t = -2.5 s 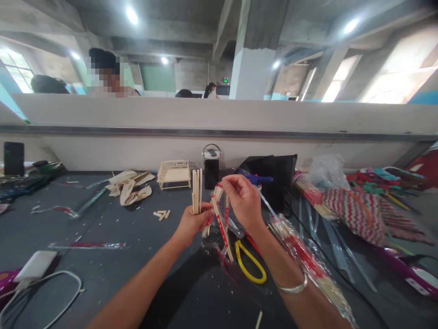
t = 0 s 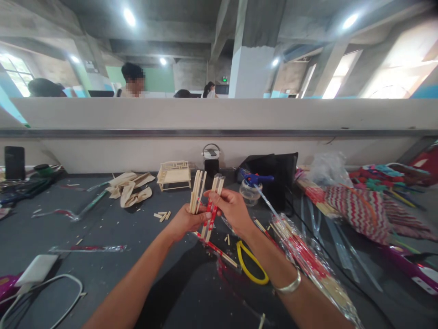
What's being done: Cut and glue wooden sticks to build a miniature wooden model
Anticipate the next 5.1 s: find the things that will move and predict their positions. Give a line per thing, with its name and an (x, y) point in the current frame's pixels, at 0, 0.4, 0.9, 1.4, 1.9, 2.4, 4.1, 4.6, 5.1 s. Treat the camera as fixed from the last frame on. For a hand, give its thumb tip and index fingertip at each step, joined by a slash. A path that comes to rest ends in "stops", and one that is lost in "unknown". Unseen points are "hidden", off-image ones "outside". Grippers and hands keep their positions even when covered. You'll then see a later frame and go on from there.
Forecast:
bundle of bare wooden sticks: (197, 196) (187, 189) (185, 193) (185, 189) (168, 181) (107, 160) (110, 199) (157, 210) (184, 218)
chopstick pair in red-printed wrapper: (213, 208) (223, 195) (220, 199) (214, 201) (201, 207) (180, 218) hidden hidden hidden
chopstick pair in red-printed wrapper: (216, 249) (216, 249) (216, 249) (216, 249) (216, 249) (216, 249) (216, 249) (208, 232) (211, 242)
left hand: (212, 215)/(214, 217) (204, 202)/(203, 205) (200, 203)/(197, 207) (202, 199)/(202, 199) (191, 189)/(195, 187) (152, 170)/(155, 176) (140, 197)/(143, 202) (180, 214)/(183, 212) (211, 231)/(209, 227)
right hand: (210, 193)/(204, 195) (219, 188)/(216, 191) (216, 195)/(215, 199) (211, 208)/(211, 212) (198, 213)/(202, 221) (182, 237)/(186, 243) (237, 262)/(236, 257) (218, 251)/(217, 255) (208, 247)/(209, 258)

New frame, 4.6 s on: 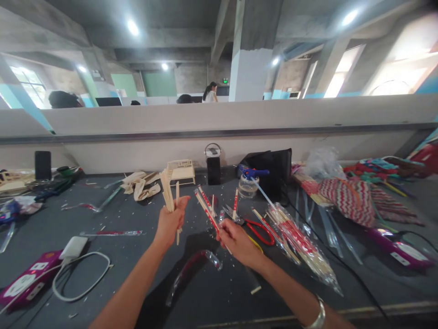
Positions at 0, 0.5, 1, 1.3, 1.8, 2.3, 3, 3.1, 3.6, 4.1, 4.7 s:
bundle of bare wooden sticks: (168, 196) (191, 202) (186, 200) (193, 193) (201, 233) (163, 194) (169, 202) (163, 198) (198, 217) (213, 230) (175, 195)
chopstick pair in red-printed wrapper: (211, 216) (213, 221) (211, 218) (217, 225) (244, 262) hidden hidden hidden hidden hidden hidden
chopstick pair in red-printed wrapper: (205, 199) (205, 199) (205, 199) (205, 199) (205, 199) (205, 199) (203, 203) (198, 207) (214, 232) (208, 230) (201, 226)
left hand: (188, 199)/(189, 200) (212, 211)/(211, 210) (209, 209)/(207, 207) (201, 203)/(202, 198) (192, 223)/(194, 224) (181, 199)/(185, 201) (185, 207)/(187, 208) (180, 203)/(184, 201) (212, 223)/(209, 232) (218, 233)/(219, 237) (197, 210)/(197, 206)
right hand: (219, 231)/(218, 234) (210, 226)/(212, 235) (212, 240)/(210, 248) (221, 239)/(221, 249) (251, 272)/(253, 293) (292, 290)/(279, 276) (208, 212)/(207, 215) (206, 220)/(205, 223) (205, 237)/(208, 244) (206, 242)/(196, 240) (204, 246)/(202, 254)

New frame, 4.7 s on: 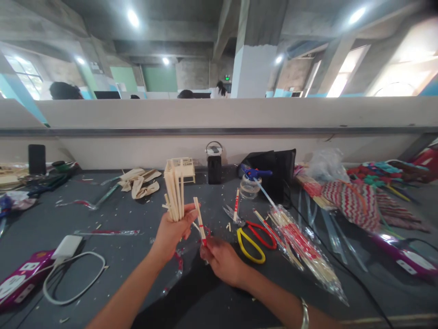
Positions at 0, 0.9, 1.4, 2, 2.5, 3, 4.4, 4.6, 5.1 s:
bundle of bare wooden sticks: (175, 195) (204, 269) (171, 202) (171, 209) (169, 190) (189, 210) (148, 213) (138, 207) (141, 229)
chopstick pair in red-printed wrapper: (202, 228) (239, 277) hidden hidden hidden hidden hidden hidden hidden
chopstick pair in red-printed wrapper: (237, 204) (237, 204) (237, 204) (227, 198) (199, 218) (206, 219) hidden hidden hidden
single wooden stick: (199, 230) (199, 230) (199, 230) (199, 230) (199, 230) (199, 230) (199, 230) (199, 230) (222, 197)
empty clear and red wrapper: hidden (198, 243) (198, 243) (198, 243) (198, 243) (198, 243) (198, 243) (198, 243) (220, 199)
left hand: (198, 211)/(198, 207) (186, 245)/(193, 242) (186, 207)/(182, 221) (184, 213)/(183, 228) (191, 199)/(193, 200) (208, 219)/(208, 221) (170, 224)/(164, 240) (161, 218)/(154, 234) (157, 236)/(150, 256)

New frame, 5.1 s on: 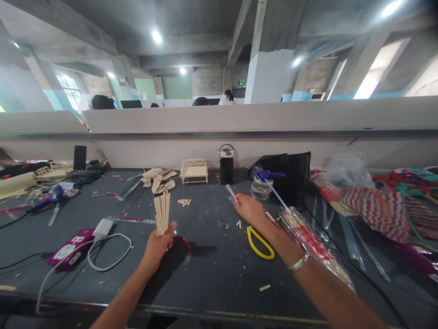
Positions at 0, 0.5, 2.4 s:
bundle of bare wooden sticks: (162, 216) (136, 211) (229, 198)
single wooden stick: (233, 195) (247, 207) (247, 207)
empty clear and red wrapper: (185, 246) (176, 230) hidden
left hand: (175, 224)/(169, 240) (153, 216)/(151, 222) (238, 210)/(235, 214)
right hand: (239, 202)/(238, 204) (182, 233)/(188, 229) (285, 271)/(271, 253)

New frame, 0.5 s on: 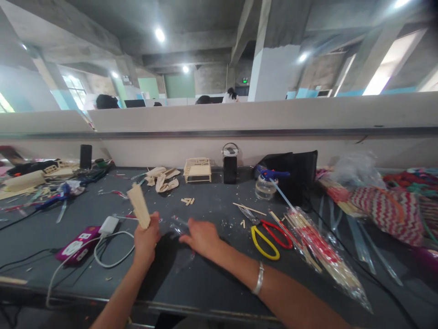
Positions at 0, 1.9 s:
bundle of bare wooden sticks: (140, 208) (233, 197)
left hand: (158, 214)/(155, 220) (243, 209)/(239, 213)
right hand: (186, 231)/(192, 227) (291, 271)/(277, 253)

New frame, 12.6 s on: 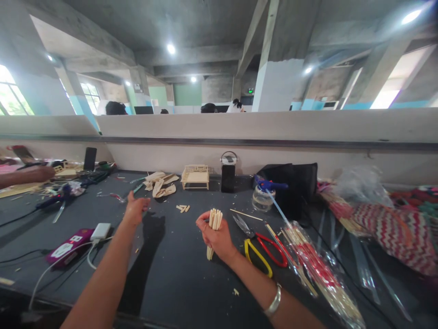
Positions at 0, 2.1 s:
left hand: (150, 199)/(135, 191) (225, 249)/(220, 245)

